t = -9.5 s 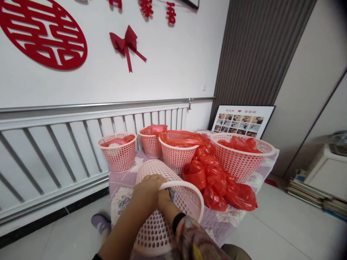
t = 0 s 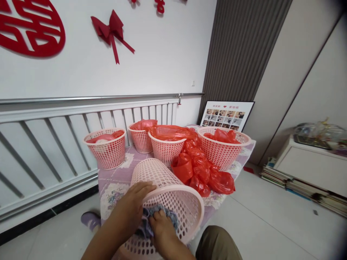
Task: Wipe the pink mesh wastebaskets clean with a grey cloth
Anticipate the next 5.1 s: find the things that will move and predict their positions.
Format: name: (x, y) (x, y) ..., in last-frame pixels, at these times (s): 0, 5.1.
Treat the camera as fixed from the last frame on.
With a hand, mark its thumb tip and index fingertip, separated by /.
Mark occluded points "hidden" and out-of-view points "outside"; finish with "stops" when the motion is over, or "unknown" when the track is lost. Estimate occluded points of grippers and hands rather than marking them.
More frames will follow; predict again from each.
pink mesh wastebasket: (162, 206) (142, 207)
grey cloth with purple trim: (156, 219) (154, 194)
left hand: (135, 208)/(155, 187) (117, 217)/(124, 200)
right hand: (152, 237)/(149, 224) (163, 190)/(160, 183)

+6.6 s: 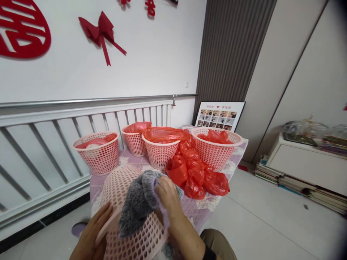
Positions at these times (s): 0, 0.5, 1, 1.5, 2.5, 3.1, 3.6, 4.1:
grey cloth with purple trim: (142, 199) (175, 196) (176, 190) (132, 203) (173, 181) (150, 193) (173, 216) (168, 187)
left hand: (105, 230)/(113, 209) (99, 232)/(104, 210) unknown
right hand: (151, 194)/(147, 186) (173, 205)/(170, 195) (173, 197)/(172, 184) (143, 194)/(139, 187) (173, 189)/(170, 176) (157, 194)/(154, 181) (169, 221)/(169, 215) (170, 196)/(165, 183)

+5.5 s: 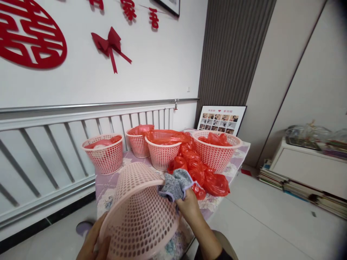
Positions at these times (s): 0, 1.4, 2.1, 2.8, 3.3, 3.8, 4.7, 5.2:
pink mesh wastebasket: (140, 210) (134, 212) (133, 210) (132, 212) (141, 209) (142, 208) (132, 211) (136, 210)
grey cloth with purple trim: (176, 185) (175, 193) (158, 181) (172, 201) (147, 186) (161, 188) (173, 208) (129, 196)
left hand: (107, 232)/(106, 216) (102, 230)/(102, 218) (108, 215)/(111, 199) (102, 228)/(101, 213) (118, 204)/(117, 190) (122, 203)/(123, 190) (98, 216)/(99, 206) (111, 208)/(112, 194)
right hand: (175, 192)/(173, 181) (174, 201)/(171, 193) (159, 186)/(156, 174) (169, 203)/(167, 196) (156, 184)/(150, 176) (167, 193)/(163, 179) (169, 210)/(168, 202) (141, 186)/(136, 181)

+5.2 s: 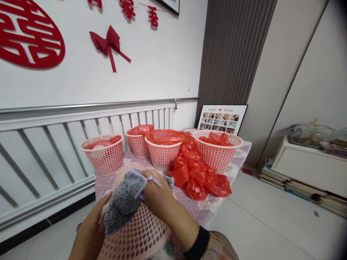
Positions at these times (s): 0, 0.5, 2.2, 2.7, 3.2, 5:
pink mesh wastebasket: (136, 212) (135, 212) (134, 211) (125, 214) hidden hidden
grey cloth with purple trim: (128, 198) (158, 196) (138, 194) (165, 223) (162, 184) (138, 194)
left hand: (110, 210)/(112, 196) (104, 215)/(105, 202) (103, 210)/(105, 199) (89, 217)/(90, 208) unknown
right hand: (140, 188)/(135, 183) (164, 201)/(160, 185) (152, 192)/(146, 176) (161, 226)/(160, 219) (166, 187)/(162, 174) (150, 187)/(145, 174)

